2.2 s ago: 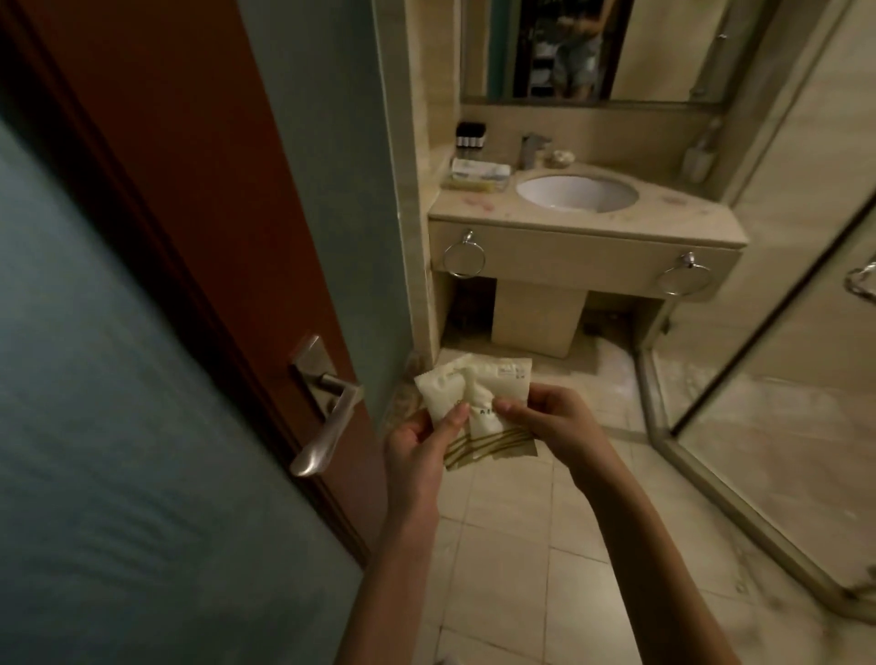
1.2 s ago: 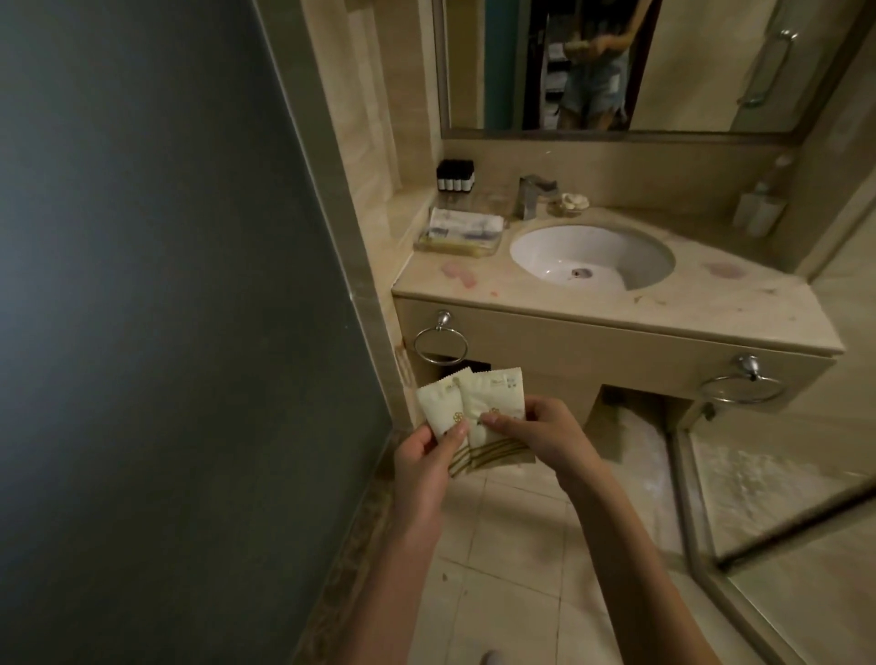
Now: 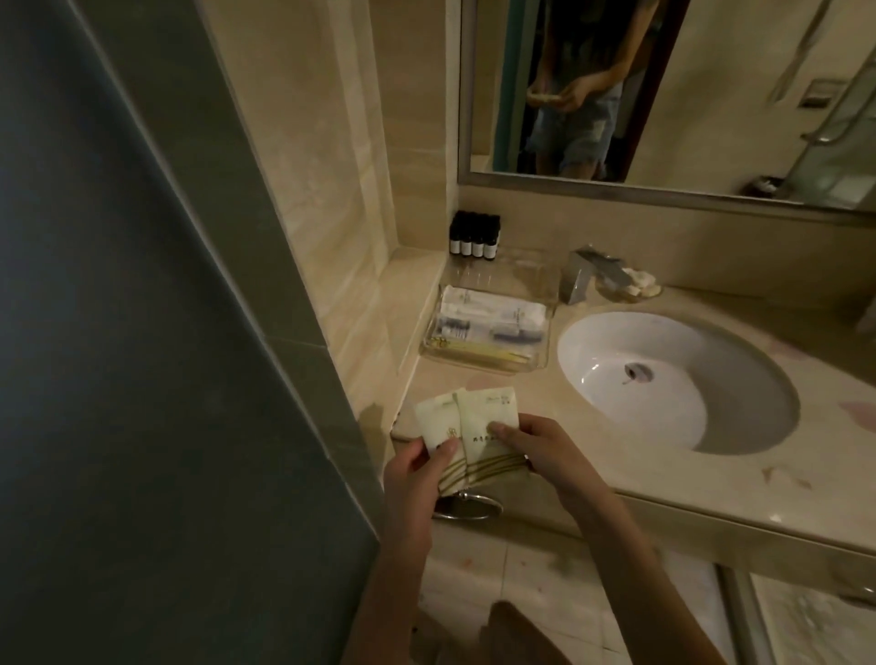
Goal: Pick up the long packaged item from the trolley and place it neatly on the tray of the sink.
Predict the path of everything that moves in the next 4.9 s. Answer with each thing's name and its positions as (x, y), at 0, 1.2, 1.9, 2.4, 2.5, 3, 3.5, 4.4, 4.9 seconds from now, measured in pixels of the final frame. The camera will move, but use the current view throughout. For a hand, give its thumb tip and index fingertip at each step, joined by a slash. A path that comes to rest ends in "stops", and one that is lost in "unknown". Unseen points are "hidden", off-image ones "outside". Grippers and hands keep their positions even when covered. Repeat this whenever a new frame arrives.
cream sachet with gold stripes: (491, 432) (452, 319) (444, 326) stops
cream sachet with gold stripes: (442, 436) (445, 311) (437, 310) (439, 313) (441, 312) (455, 304) (480, 301) stops
left hand: (456, 445)/(449, 434) (441, 340)/(432, 339) (432, 339)/(421, 336) (434, 340)/(425, 339) (435, 339)/(429, 338) (446, 331)/(446, 330) (451, 341)/(454, 321) (456, 329)/(460, 317) (455, 319)/(453, 300)
right hand: (491, 422)/(483, 425) (452, 309)/(461, 315) (451, 333)/(449, 315) (448, 327)/(442, 319) (449, 324)/(446, 310) (457, 333)/(454, 302) (483, 321)/(492, 303) (471, 341)/(473, 324) (484, 324)/(483, 308)

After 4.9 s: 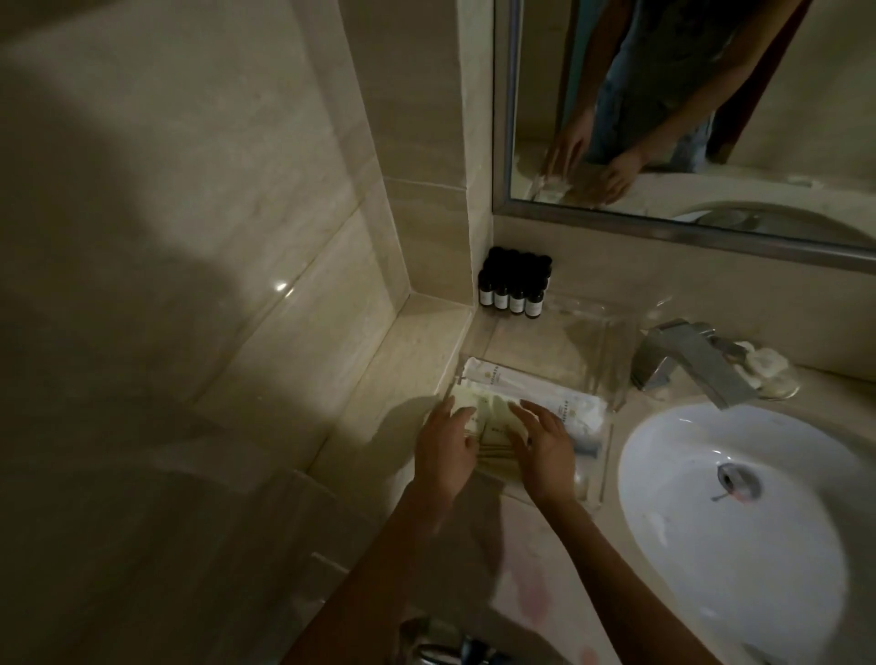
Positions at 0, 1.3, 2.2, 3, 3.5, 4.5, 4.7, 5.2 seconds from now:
cream sachet with gold stripes: (498, 422) (501, 590) hidden hidden hidden hidden hidden hidden
left hand: (469, 430)/(470, 398) outside unknown
right hand: (512, 434)/(513, 408) outside unknown

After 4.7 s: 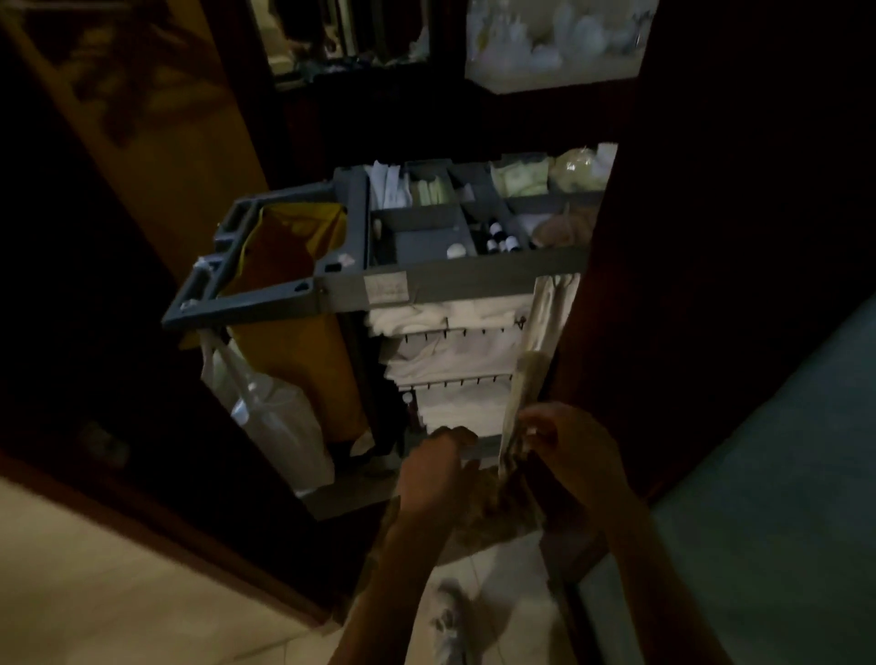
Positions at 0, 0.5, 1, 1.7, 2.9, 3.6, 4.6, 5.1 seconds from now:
cream sachet with gold stripes: hidden hidden hidden (498, 169) (474, 175) (473, 175) (487, 177) (486, 250)
cream sachet with gold stripes: hidden hidden hidden (513, 157) (513, 157) (505, 167) (514, 174) (506, 246)
left hand: (477, 453)/(477, 427) (454, 335)/(455, 318) (466, 227)/(470, 217) (480, 185)/(489, 177) (473, 176)/(469, 186) (472, 178)/(470, 174) (498, 177)/(499, 183) (488, 255)/(492, 256)
right hand: (523, 432)/(515, 415) (492, 332)/(485, 320) (491, 223)/(489, 215) (492, 175)/(503, 171) (497, 170)/(493, 173) (505, 178)/(507, 181) (513, 179)/(510, 181) (509, 259)/(511, 246)

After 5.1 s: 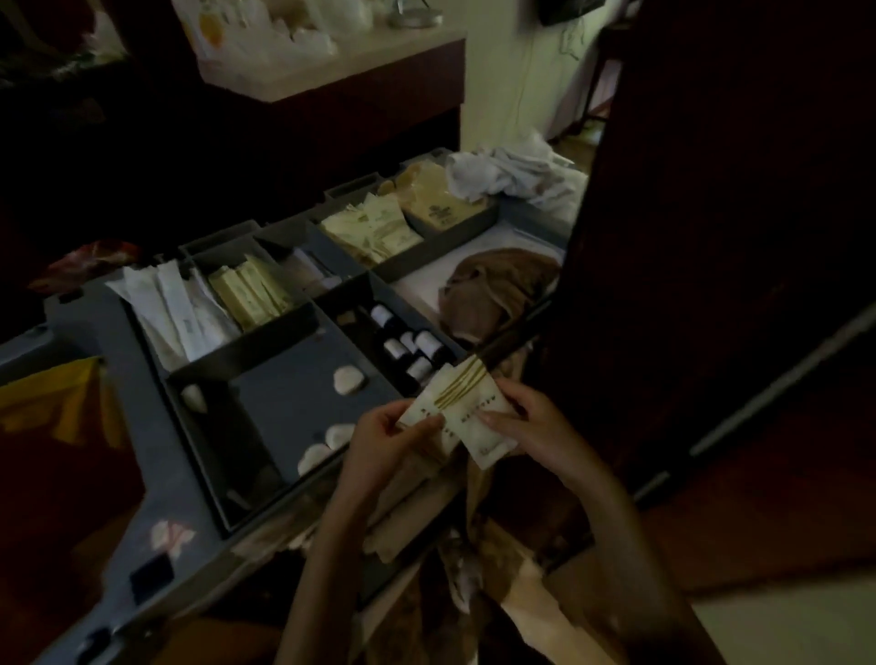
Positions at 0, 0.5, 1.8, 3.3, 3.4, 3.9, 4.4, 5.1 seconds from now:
cream sachet with gold stripes: (430, 407) (689, 610) hidden hidden hidden hidden hidden hidden
cream sachet with gold stripes: (478, 410) outside hidden hidden hidden hidden hidden hidden
left hand: (439, 417)/(444, 413) (713, 634)/(703, 608) unknown
right hand: (478, 413)/(468, 389) outside unknown

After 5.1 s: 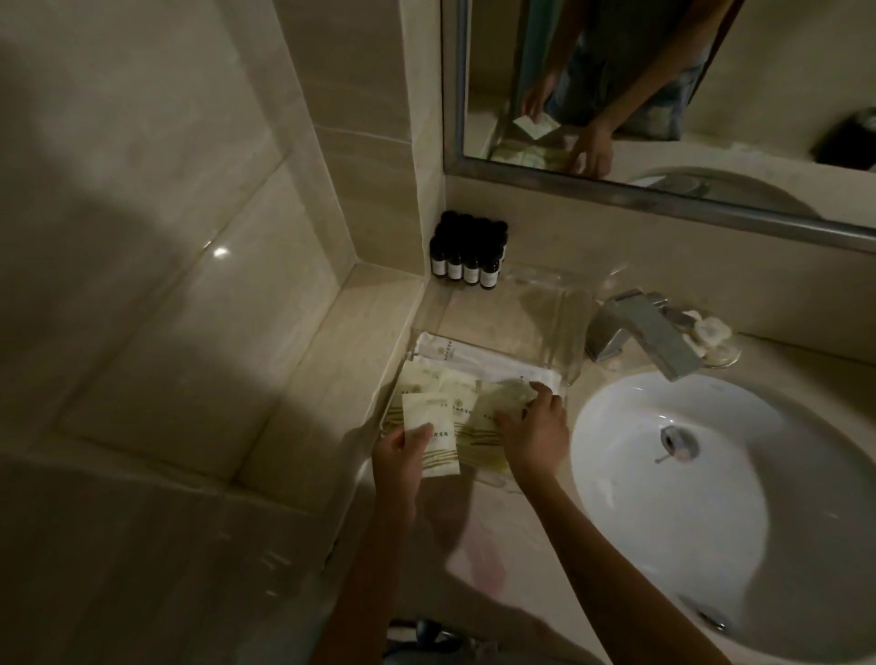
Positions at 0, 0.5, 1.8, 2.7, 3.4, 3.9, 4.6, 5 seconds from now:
cream sachet with gold stripes: (431, 433) (459, 427) (507, 413) (499, 407) stops
cream sachet with gold stripes: (498, 413) (498, 410) (535, 424) (540, 405) stops
left hand: (430, 430)/(426, 429) (455, 422)/(450, 420) (509, 457)/(504, 406) (468, 426)/(446, 376) (468, 416)/(449, 369) (422, 443)/(393, 415) (431, 441)/(421, 414) (449, 435)/(431, 409)
right hand: (500, 413)/(525, 391) (490, 421)/(486, 405) (545, 429)/(556, 394) (513, 449)/(510, 405) (492, 429)/(490, 387) (554, 452)/(569, 431) (546, 451)/(557, 416) (550, 447)/(560, 413)

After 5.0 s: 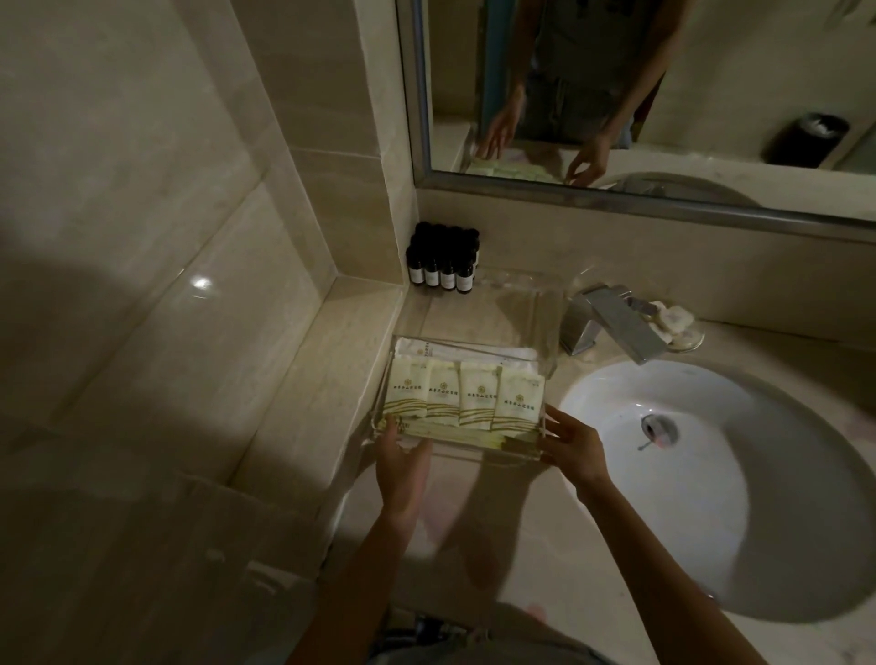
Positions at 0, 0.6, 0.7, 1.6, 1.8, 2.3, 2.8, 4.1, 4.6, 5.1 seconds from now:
clear plastic amenity tray: (463, 400) (462, 400) (462, 399) (463, 387) (465, 387) (464, 386) (464, 379) (462, 371) (468, 361) (470, 353)
left hand: (434, 431)/(416, 409) (427, 441)/(400, 410) (427, 443)/(402, 410) (427, 425)/(417, 398) (431, 422)/(418, 402) (428, 409)/(419, 396) (434, 402)/(413, 395) (448, 391)/(411, 374) (445, 393)/(418, 364) (443, 378)/(412, 354)
right hand: (532, 437)/(540, 405) (527, 440)/(539, 408) (528, 441)/(540, 409) (521, 405)/(533, 362) (436, 377)/(430, 342) (422, 385)/(412, 354) (430, 377)/(421, 352) (483, 441)/(479, 398) (490, 416)/(486, 378) (502, 416)/(510, 385)

